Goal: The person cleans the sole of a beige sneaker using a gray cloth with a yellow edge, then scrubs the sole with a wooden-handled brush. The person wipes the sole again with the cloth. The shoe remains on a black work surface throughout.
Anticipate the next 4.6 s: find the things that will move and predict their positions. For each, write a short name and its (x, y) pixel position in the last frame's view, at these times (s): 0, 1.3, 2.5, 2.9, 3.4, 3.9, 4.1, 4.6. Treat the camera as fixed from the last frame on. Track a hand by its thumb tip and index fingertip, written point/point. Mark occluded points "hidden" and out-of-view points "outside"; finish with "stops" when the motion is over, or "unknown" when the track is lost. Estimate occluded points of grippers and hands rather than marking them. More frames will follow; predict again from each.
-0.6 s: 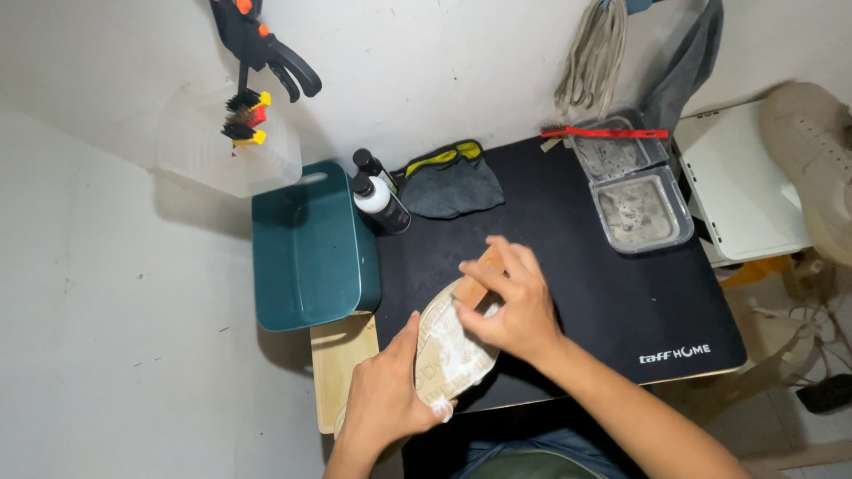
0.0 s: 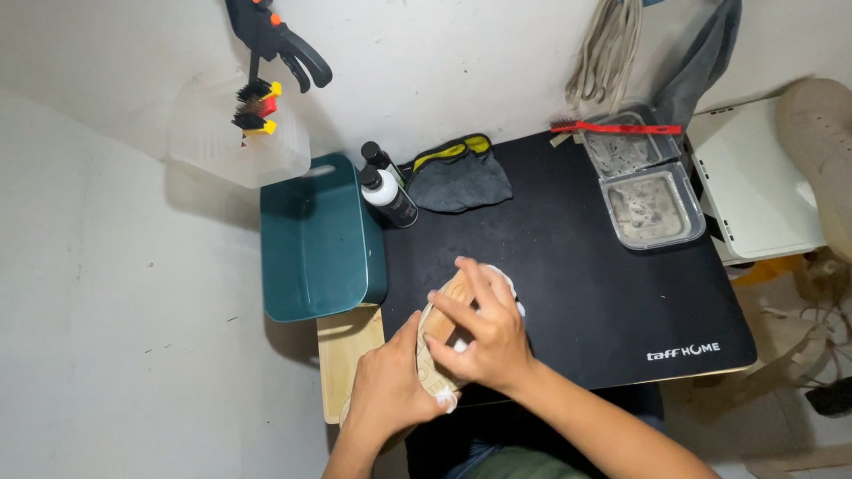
beige sneaker: (437, 357) (454, 350) (459, 346) (445, 343) (433, 372) (459, 370) (459, 369) (454, 379)
wooden-handled brush: (450, 307) (517, 287) (540, 277) (546, 357) (576, 314) (536, 299) (541, 260) (507, 218)
left hand: (450, 397)/(420, 311) (457, 403)/(418, 314) (460, 405)/(426, 312) (440, 406)/(419, 312) (417, 437)/(402, 329) (443, 430)/(419, 332) (450, 431)/(417, 338) (448, 444)/(420, 342)
right hand: (433, 330)/(437, 298) (500, 318)/(500, 286) (518, 318)/(516, 280) (549, 407)/(531, 357) (599, 360)/(576, 309) (566, 329)/(566, 283) (554, 286)/(581, 250) (509, 233)/(543, 183)

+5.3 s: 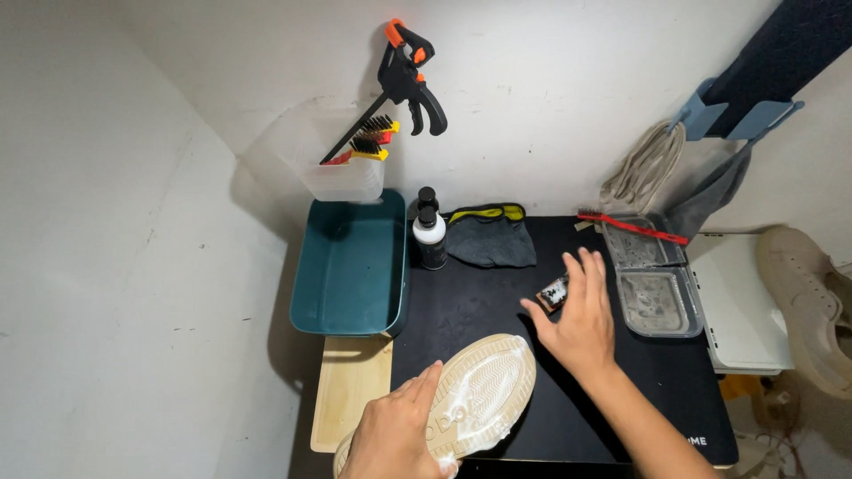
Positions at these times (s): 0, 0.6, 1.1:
gray cloth with yellow edge: (489, 237) (509, 261) (491, 326)
left hand: (456, 470)/(440, 362) (451, 457)/(434, 355) (457, 448)/(439, 352)
right hand: (523, 301)/(566, 255) (512, 278)/(526, 277) (505, 334)/(503, 310)

